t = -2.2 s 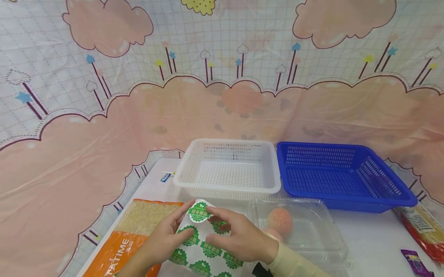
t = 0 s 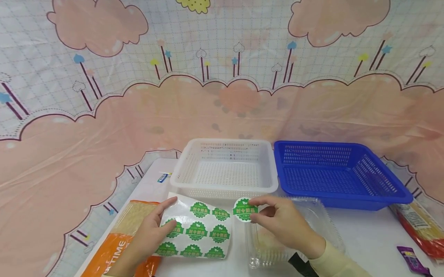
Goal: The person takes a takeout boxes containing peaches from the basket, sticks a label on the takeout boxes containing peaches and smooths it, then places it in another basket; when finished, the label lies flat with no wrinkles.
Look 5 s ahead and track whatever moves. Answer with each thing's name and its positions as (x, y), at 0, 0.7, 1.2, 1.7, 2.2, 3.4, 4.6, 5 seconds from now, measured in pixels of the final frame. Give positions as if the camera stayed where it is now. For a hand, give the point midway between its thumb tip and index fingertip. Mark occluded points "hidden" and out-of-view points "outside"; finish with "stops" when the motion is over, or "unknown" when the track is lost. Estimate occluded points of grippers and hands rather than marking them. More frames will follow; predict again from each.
round green label sticker: (245, 209) (272, 207) (280, 213) (285, 217) (287, 221) (283, 218) stops
right hand: (244, 211) (271, 208) (280, 213) (283, 218) stops

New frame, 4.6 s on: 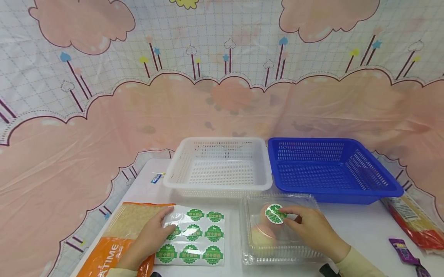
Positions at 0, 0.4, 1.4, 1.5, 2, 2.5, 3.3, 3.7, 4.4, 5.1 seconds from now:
white sheet of green stickers: (192, 234) (192, 235) (193, 236) (193, 236) (194, 236) (198, 237) stops
left hand: (171, 215) (170, 217) (171, 218) (171, 218) (172, 218) (177, 220) (181, 219) (188, 218) (200, 221) (205, 223)

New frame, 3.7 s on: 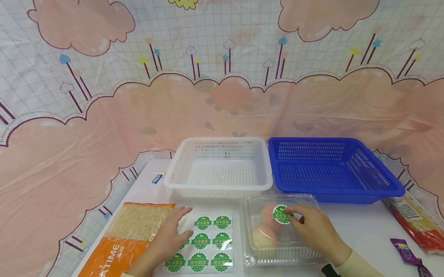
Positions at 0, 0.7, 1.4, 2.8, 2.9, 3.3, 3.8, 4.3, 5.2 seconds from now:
left hand: (189, 219) (201, 222) (206, 223) (229, 217) (231, 216) (237, 213) (244, 214) (246, 216) (246, 219)
right hand: (281, 214) (281, 212) (278, 213) (299, 209) (301, 208) (308, 208) (312, 212) (314, 216) (309, 220)

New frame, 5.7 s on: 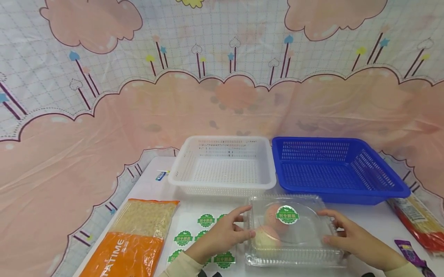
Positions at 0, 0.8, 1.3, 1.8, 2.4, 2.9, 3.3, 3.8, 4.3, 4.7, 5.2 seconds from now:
round green label sticker: (287, 215) (292, 219) (296, 214) (303, 202) (318, 185) (333, 170) (339, 165) (339, 158) (340, 155) stops
clear takeout box with peaches: (292, 229) (296, 234) (300, 230) (308, 218) (321, 201) (334, 184) (339, 179) (340, 174) (340, 171) stops
left hand: (250, 218) (252, 221) (253, 217) (257, 208) (261, 193) (265, 190) (271, 194) (274, 191) (276, 185) (278, 184) (281, 182)
right hand: (315, 223) (325, 228) (329, 222) (338, 213) (354, 198) (369, 187) (374, 183) (372, 175) (372, 171) stops

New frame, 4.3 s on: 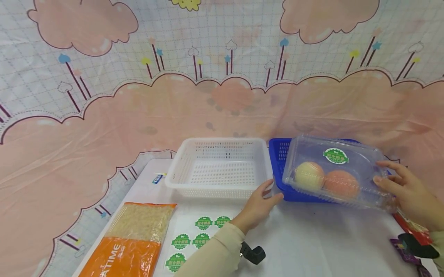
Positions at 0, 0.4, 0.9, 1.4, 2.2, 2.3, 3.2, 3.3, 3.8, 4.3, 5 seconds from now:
round green label sticker: (336, 156) (336, 156) (336, 155) (340, 153) (345, 148) (345, 148) (348, 143) (348, 143) (344, 143) (332, 147) (324, 153)
clear takeout box with peaches: (336, 172) (337, 171) (337, 171) (341, 169) (344, 164) (344, 163) (347, 157) (347, 157) (344, 157) (334, 160) (328, 165)
left hand: (274, 186) (275, 185) (278, 183) (281, 183) (283, 182) stops
right hand: (367, 171) (368, 169) (367, 169) (372, 169) (376, 164) (377, 164) (378, 158) (377, 157) (371, 154) (357, 155) (348, 158)

